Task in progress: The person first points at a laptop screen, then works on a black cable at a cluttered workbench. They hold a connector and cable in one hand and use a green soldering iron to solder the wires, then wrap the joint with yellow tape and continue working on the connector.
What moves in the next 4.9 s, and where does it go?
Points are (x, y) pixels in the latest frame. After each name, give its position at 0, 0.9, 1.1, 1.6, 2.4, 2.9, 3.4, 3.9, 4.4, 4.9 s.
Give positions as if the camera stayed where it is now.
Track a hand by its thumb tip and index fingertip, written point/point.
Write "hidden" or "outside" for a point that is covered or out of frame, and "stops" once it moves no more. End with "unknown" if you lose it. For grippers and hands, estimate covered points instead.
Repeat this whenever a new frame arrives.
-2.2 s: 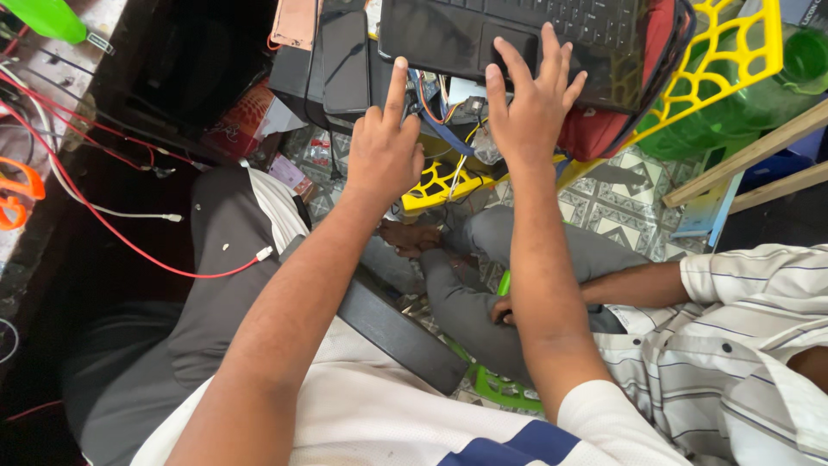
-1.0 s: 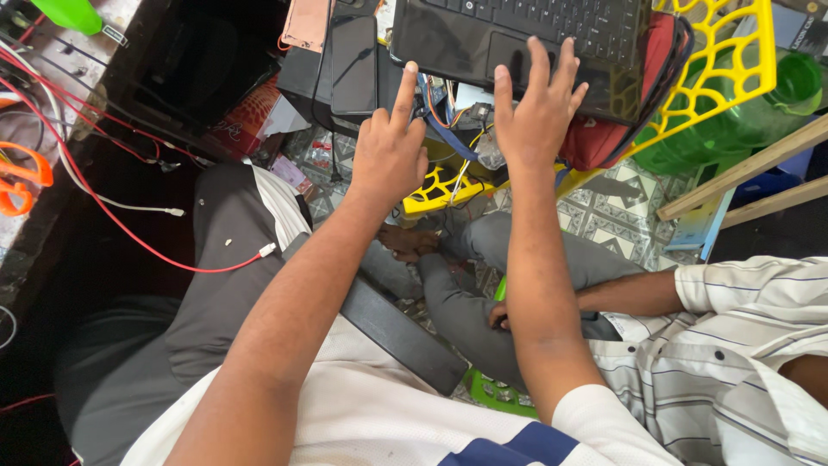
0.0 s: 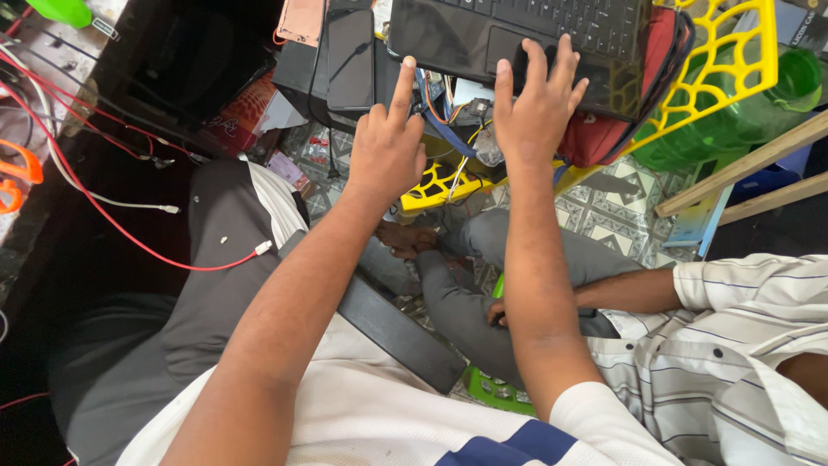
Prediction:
left hand: (414, 142)/(407, 137) (414, 143)/(407, 138) (410, 138)/(403, 132) (390, 129)/(380, 122) (405, 122)/(398, 118) (381, 190)/(376, 177) (233, 254)/(240, 237) outside outside outside
right hand: (503, 59)/(530, 34) (497, 59)/(531, 33) (494, 56)/(525, 26) (479, 45)/(492, 27) (478, 48)/(496, 21) (437, 66)/(457, 32) (99, 212)/(29, 155) outside outside outside

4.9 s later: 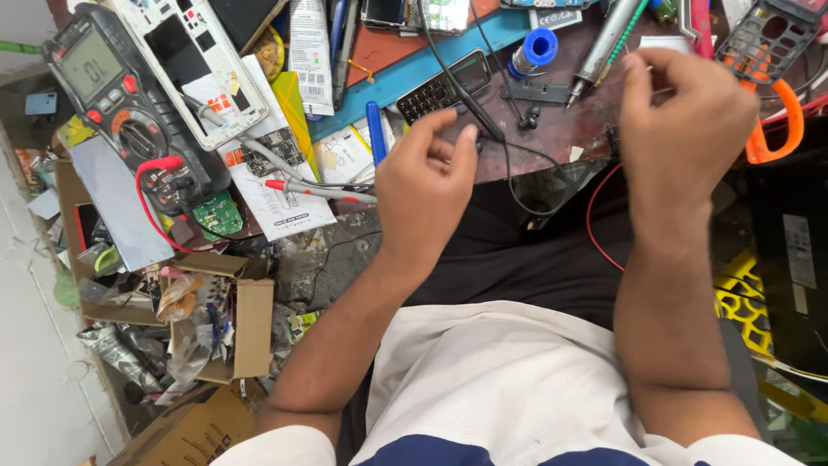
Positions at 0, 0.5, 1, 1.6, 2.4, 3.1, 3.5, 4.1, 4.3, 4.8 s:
black neckband earphones: (455, 80) (466, 82) (502, 92) (690, 96) (695, 85) (557, 94) (550, 106) (544, 131) (548, 187) (559, 235)
green-handled craft knife: (622, 39) (619, 32) (727, 99) outside (774, 295) (738, 313) (736, 318) (727, 320) (727, 317) (716, 319)
left hand: (470, 134)/(455, 121) (483, 83)/(476, 84) (515, 121)/(531, 92) (706, 207)/(733, 149) (751, 201)/(772, 141) (736, 177)/(767, 112) (731, 181)/(760, 120) (729, 175)/(765, 116) (729, 159)/(769, 112) (739, 158)/(780, 107)
right hand: (624, 69)/(633, 58) (621, 27)/(613, 32) (745, 108)/(748, 90) outside (801, 205)/(827, 208) (740, 186)/(792, 185) (729, 195)/(780, 190) (722, 198)/(766, 194) (718, 184)/(758, 163) (712, 180)/(740, 152)

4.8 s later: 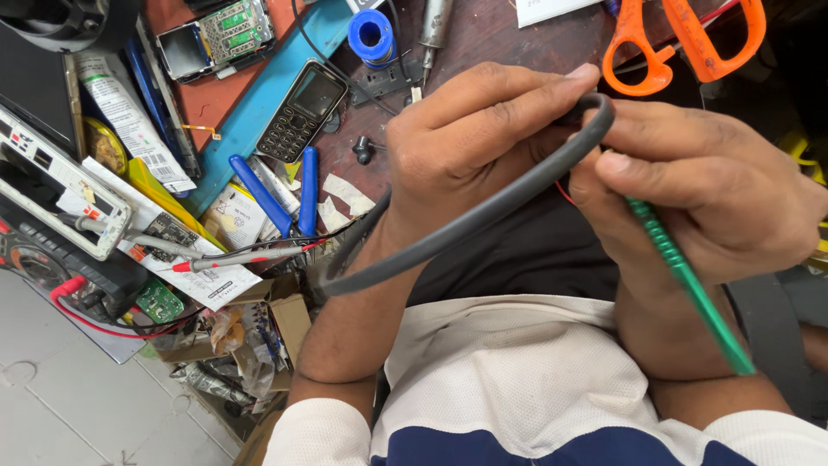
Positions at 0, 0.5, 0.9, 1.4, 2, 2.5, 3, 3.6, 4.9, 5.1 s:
black neckband earphones: (485, 216) (492, 273) (457, 220) (524, 23) (416, 111) (432, 158) (444, 184) (431, 139) (468, 213) (484, 269)
green-handled craft knife: (681, 268) (695, 250) (696, 262) (737, 181) (692, 250) (679, 249) (687, 251) (691, 249) (684, 261) (683, 253)
left hand: (585, 126)/(585, 67) (578, 112)/(579, 61) (579, 139)/(570, 72) (583, 177)/(551, 80) (584, 175)/(552, 91) (569, 147)/(550, 76) (558, 149)/(559, 94) (575, 183)/(570, 120) (578, 159)/(569, 111) (568, 160)/(564, 115)
right hand: (550, 169)/(557, 136) (590, 162)/(629, 158) (574, 154)/(634, 136) (643, 192)/(685, 153) (613, 188)/(652, 160) (603, 177)/(630, 146) (597, 184)/(620, 157) (583, 209)/(609, 187) (599, 198)/(629, 175) (599, 199)/(630, 166)

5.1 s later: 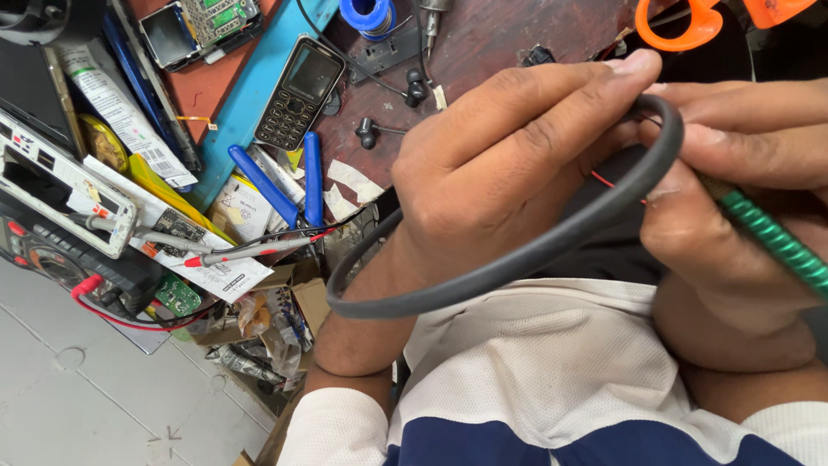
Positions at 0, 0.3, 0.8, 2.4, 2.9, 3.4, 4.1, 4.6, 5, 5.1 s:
black neckband earphones: (517, 265) (525, 291) (540, 293) (431, 15) outside outside outside outside outside outside
green-handled craft knife: (774, 239) (758, 232) (754, 289) hidden hidden hidden hidden hidden hidden hidden
black plastic battery cover: hidden hidden hidden hidden hidden hidden hidden (486, 13) outside outside
small silver battery with yellow tape: hidden hidden hidden hidden hidden hidden hidden (426, 61) (404, 96) (406, 98)
left hand: (623, 127)/(626, 65) (606, 127)/(619, 68) (604, 119)/(634, 61) (409, 71)/(459, 24) (411, 24)/outside (409, 3)/outside outside outside (323, 34)/(365, 6) (325, 36)/(367, 10)
right hand: (657, 173)/(702, 130) (648, 169)/(673, 134) (617, 180)/(650, 145) outside (415, 46)/outside (430, 21)/outside outside outside outside outside

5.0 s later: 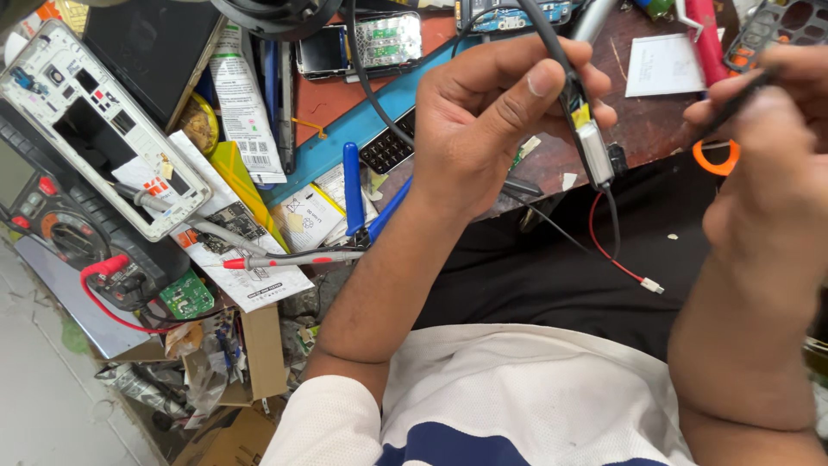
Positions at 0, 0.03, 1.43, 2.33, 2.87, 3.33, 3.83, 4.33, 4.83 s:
black neckband earphones: (554, 45) (554, 47) (499, 88) (478, 116) (498, 206) (499, 215) (500, 212) (505, 218) (522, 158)
black plastic battery cover: (731, 106) (711, 111) (616, 103) stops
small silver battery with yellow tape: (593, 148) (593, 149) (597, 142) (596, 145) hidden hidden hidden hidden (613, 167)
left hand: (541, 78)/(576, 66) (540, 80)/(576, 69) (587, 140)/(589, 123) (581, 146)/(588, 123) (630, 185)/(632, 157) (626, 179)/(634, 167) (628, 178)/(634, 161) (626, 176)/(636, 163) (612, 171)/(616, 145)
right hand: (745, 99)/(748, 77) (727, 95)/(734, 76) (601, 157)/(618, 144) (659, 162)/(665, 102) (627, 152)/(632, 108) (620, 156)/(609, 136) (630, 148)/(615, 132) (620, 168)/(632, 130) (637, 188)/(629, 160)

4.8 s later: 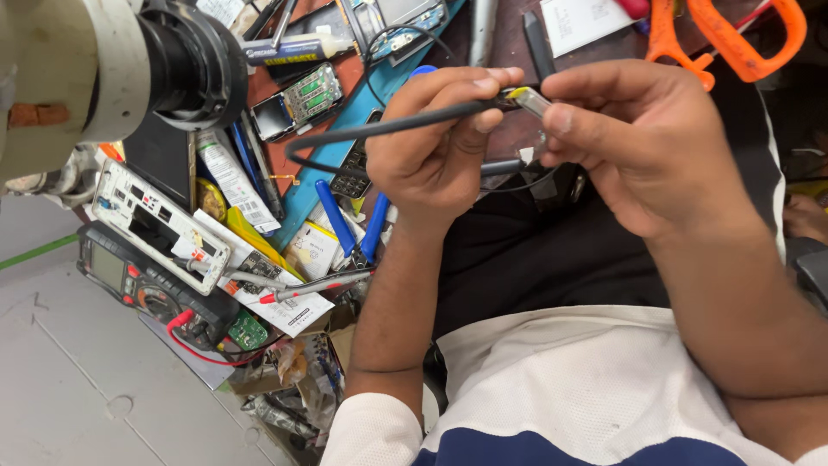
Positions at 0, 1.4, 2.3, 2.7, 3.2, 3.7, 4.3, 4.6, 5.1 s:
black neckband earphones: (401, 124) (398, 95) (392, 128) (407, 145) (416, 153) (420, 155) (424, 159) stops
small silver battery with yellow tape: (533, 102) (536, 131) (542, 155) (570, 148) (584, 137) (593, 148) (599, 179) (604, 184) (601, 174)
left hand: (499, 108)/(490, 81) (453, 120)/(460, 88) (472, 144)/(477, 112) (487, 149)/(484, 116) (504, 148)/(500, 115) (509, 147)/(506, 118) (507, 159)/(504, 131) (512, 161)/(509, 133) (509, 163)/(509, 136)
right hand: (563, 116)/(551, 89) (574, 154)/(615, 62) (549, 169)/(566, 146) (571, 164)/(586, 150) (588, 147)/(593, 148) (580, 153)/(585, 140) (607, 205)/(611, 192) (615, 209)/(617, 195) (605, 193)/(593, 192)

